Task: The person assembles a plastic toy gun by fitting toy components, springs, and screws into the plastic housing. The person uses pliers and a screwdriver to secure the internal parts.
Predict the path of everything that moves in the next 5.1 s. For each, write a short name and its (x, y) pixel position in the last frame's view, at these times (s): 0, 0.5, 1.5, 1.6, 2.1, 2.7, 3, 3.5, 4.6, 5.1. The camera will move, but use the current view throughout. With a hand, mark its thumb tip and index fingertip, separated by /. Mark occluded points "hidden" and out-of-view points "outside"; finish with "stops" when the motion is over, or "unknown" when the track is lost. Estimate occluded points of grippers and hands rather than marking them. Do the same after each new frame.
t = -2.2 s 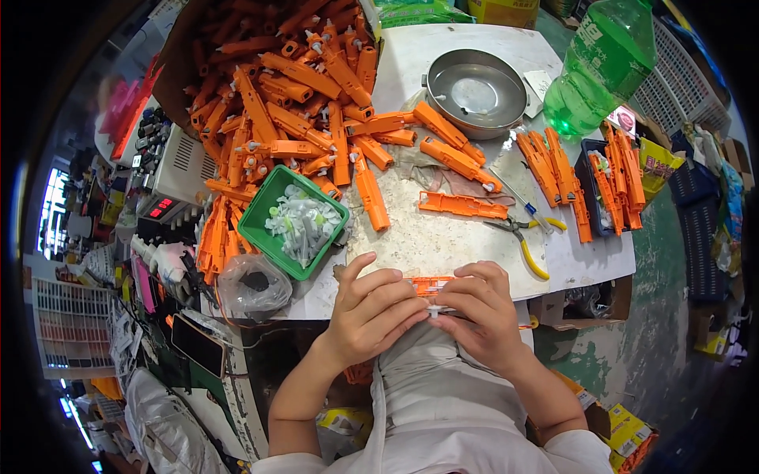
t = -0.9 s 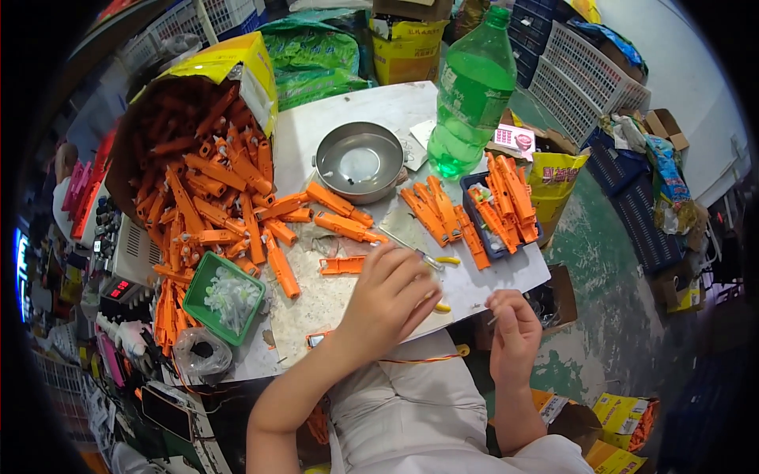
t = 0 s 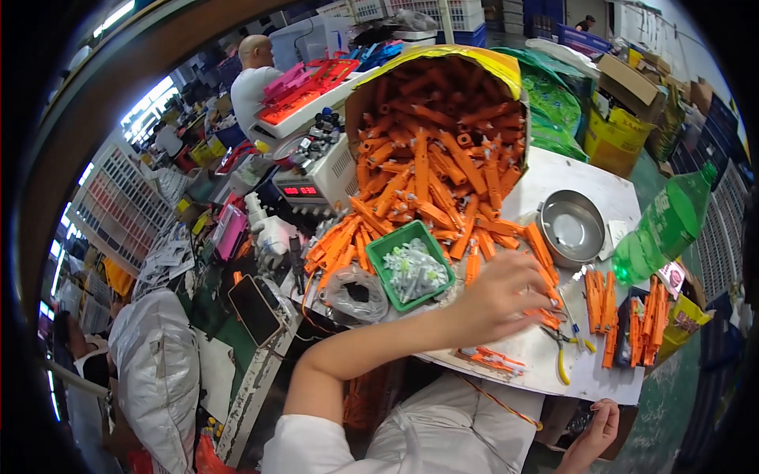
empty orange housing half: (544, 316) (544, 316) (544, 316) (544, 316) (544, 316) (544, 316) (544, 316) (544, 316) (544, 316) (526, 305)
small white plastic gear: hidden hidden (486, 364) (507, 376) (511, 382) (505, 380) (498, 381) (493, 387) (481, 351) (484, 354)
thin metal pin: (593, 408) (557, 376) (519, 387) (514, 375) hidden hidden hidden hidden hidden hidden
left hand: (532, 317)/(541, 303) (380, 262)/(379, 258) (463, 346)/(471, 341) (488, 376)/(500, 370) (492, 383)/(505, 377) (489, 383)/(498, 373) (484, 390)/(492, 383) (478, 391)/(483, 397) (467, 384)/(471, 360) (464, 390)/(471, 363)
right hand: (603, 405)/(596, 403) (561, 376)/(556, 386) (527, 389)/(527, 389) (520, 382)/(521, 380) (513, 385)/(521, 383) (504, 382)/(512, 380) (499, 378)/(497, 378) (497, 381)/(492, 379) (482, 356)/(487, 348) (523, 323)/(531, 309)

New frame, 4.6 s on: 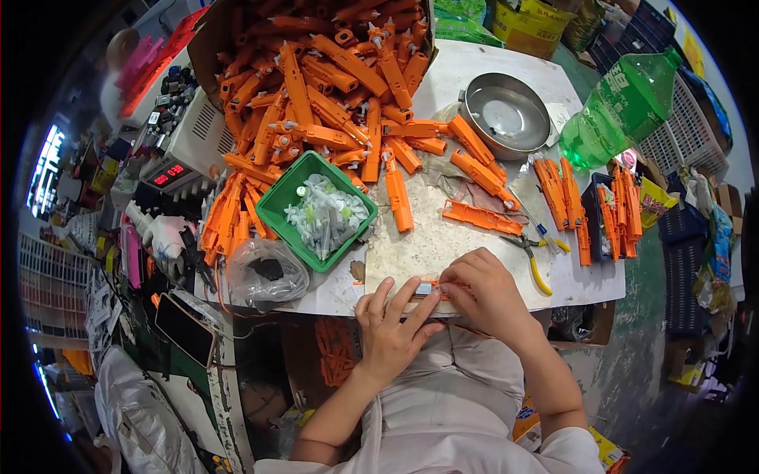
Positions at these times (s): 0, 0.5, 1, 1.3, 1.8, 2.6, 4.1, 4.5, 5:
small silver motor: (423, 288) (423, 288) (423, 288) (424, 291) (428, 290) (428, 288) (444, 335) (449, 339) (441, 349)
empty orange housing half: (482, 218) (480, 218) (487, 224) (489, 240) stops
left hand: (437, 326)/(433, 298) (437, 333)/(434, 301) (410, 316)/(402, 288) (416, 302)/(415, 282) (419, 300)/(417, 283) (416, 299)/(418, 276) (442, 347)/(439, 318) (443, 352)/(441, 323) (436, 363)/(435, 339)
right hand: (444, 290)/(447, 280) (481, 238)/(487, 220) (495, 238)/(490, 218) (455, 287)/(458, 256) (437, 305)/(439, 281) (437, 304)/(441, 282) (455, 330)/(458, 322) (459, 333)/(461, 327) (461, 337)/(467, 327)

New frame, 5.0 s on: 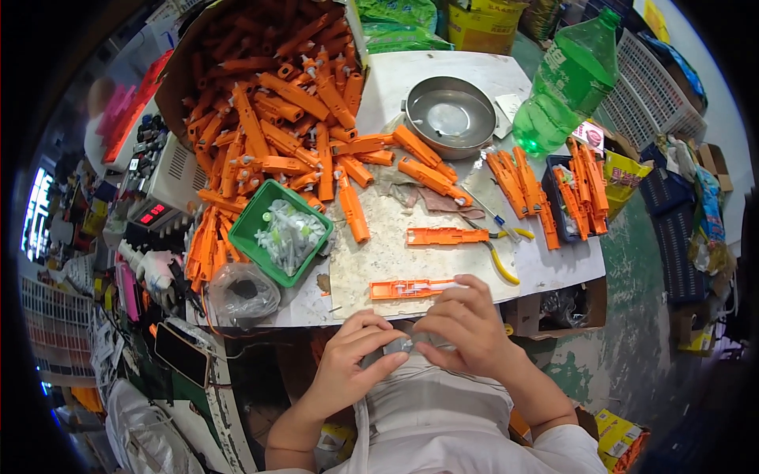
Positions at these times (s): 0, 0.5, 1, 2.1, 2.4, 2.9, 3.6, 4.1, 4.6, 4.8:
small silver motor: (398, 346) (411, 344) (409, 334) (405, 344) (405, 346) (405, 349) (406, 348) (402, 344) (401, 340) (399, 338)
screwdriver with clear and blue handle: (491, 213) (508, 211) (453, 343) (457, 356) (456, 359) (456, 361) (454, 364) (449, 362) (449, 359) (450, 351)
left hand: (402, 362)/(399, 339) (398, 343)/(429, 337) (402, 339)/(419, 326) (400, 353)/(417, 341) (401, 359)/(418, 342) (401, 359)/(418, 344) (402, 358)/(416, 346) (400, 352)/(411, 338) (403, 349)/(406, 332) (403, 349)/(401, 330)
right hand: (425, 334)/(426, 324) (512, 221)/(513, 209) (467, 358)/(453, 336) (466, 363)/(452, 352) (462, 367)/(449, 356) (464, 371)/(451, 355) (463, 372)/(450, 357) (457, 367)/(446, 357) (456, 362)/(445, 354) (455, 359)/(447, 345)

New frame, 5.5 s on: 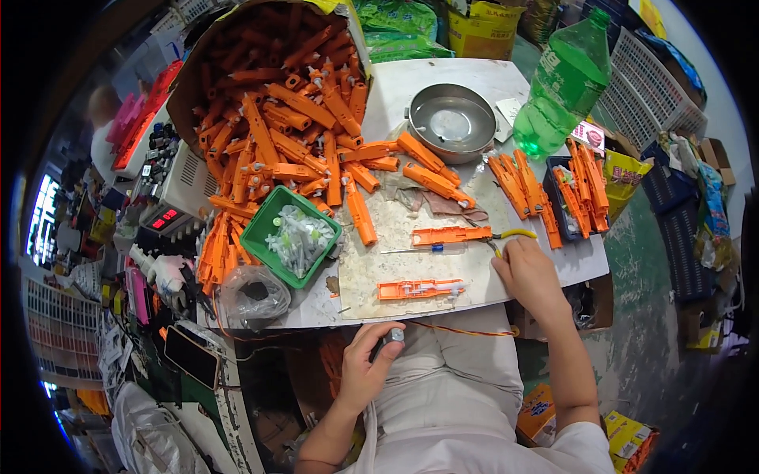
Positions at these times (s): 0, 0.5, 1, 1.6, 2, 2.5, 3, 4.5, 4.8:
small silver motor: (395, 337) (432, 335) (431, 338) (430, 341) (429, 344) (431, 346) stops
yellow-handled pliers: (500, 243) (555, 265) (470, 346) (459, 353) (553, 307) (598, 237) (596, 198) (594, 261) (596, 263)
left hand: (399, 345)/(397, 331) (437, 345)/(434, 326) (435, 349)/(430, 330) (435, 350)/(429, 335) (435, 353)/(432, 343) (430, 351)/(433, 347) (437, 353)/(434, 345) stops
right hand: (497, 262)/(508, 258) (550, 272)/(541, 289) (464, 359)/(463, 351) (449, 364)/(462, 361) (539, 311)/(531, 310) (588, 247)/(596, 248) (598, 212)/(605, 214) (588, 271)/(595, 276) (590, 274)/(594, 281)

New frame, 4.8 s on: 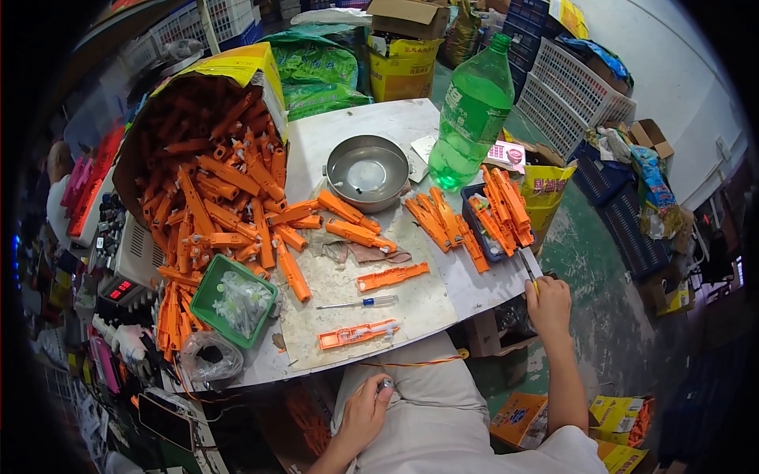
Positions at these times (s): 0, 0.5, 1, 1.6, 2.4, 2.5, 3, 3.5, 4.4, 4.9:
small silver motor: (385, 384) (388, 385) (387, 384) (429, 368) (510, 243) (508, 239) (458, 206) (338, 379) (277, 388) (276, 375)
yellow-handled pliers: (530, 274) (523, 278) (522, 276) (523, 271) (517, 273) (515, 272) (517, 273) (446, 267) stops
left hand: (388, 390)/(384, 382) (391, 390)/(386, 382) (391, 389)/(386, 381) (433, 373)/(433, 354) (507, 244)/(503, 230) (510, 247)/(505, 233) (467, 221)/(461, 206) (337, 383)/(345, 372) (264, 396)/(277, 379) (276, 381)/(275, 362)
right hand: (527, 284)/(533, 290) (524, 274)/(519, 296) (524, 275)/(519, 293) (530, 264)/(527, 281) (525, 263)/(523, 284) (522, 264)/(520, 284) (518, 271)/(514, 294) (448, 287)/(457, 275) (284, 334)/(281, 325) (274, 332)/(283, 334)

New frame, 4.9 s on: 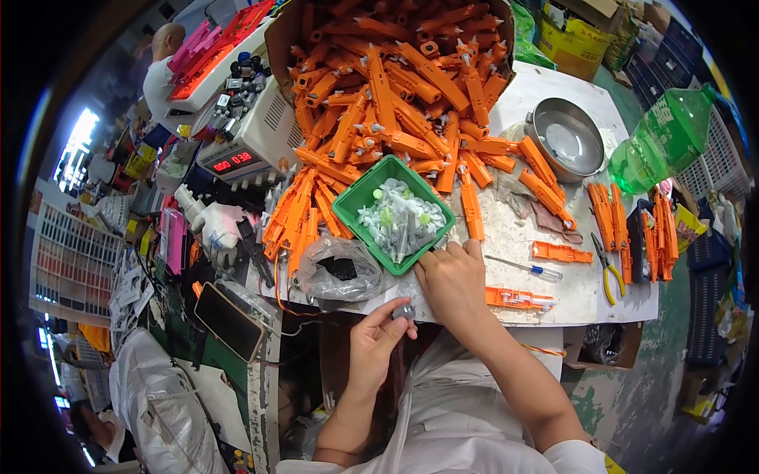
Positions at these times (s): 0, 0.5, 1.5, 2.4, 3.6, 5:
small silver motor: (404, 313) (408, 315) (390, 309) hidden (406, 299) (406, 299)
left hand: (403, 320)/(406, 298) (405, 322)/(401, 303) (388, 315)/(380, 298) (415, 296)/(412, 282) (406, 306)/(405, 291) (410, 306)/(405, 291)
right hand: (417, 265)/(426, 270) (415, 257)/(422, 262) (420, 301)/(418, 291) (415, 295)/(429, 292) (442, 311)/(445, 296) (442, 310)/(445, 296)

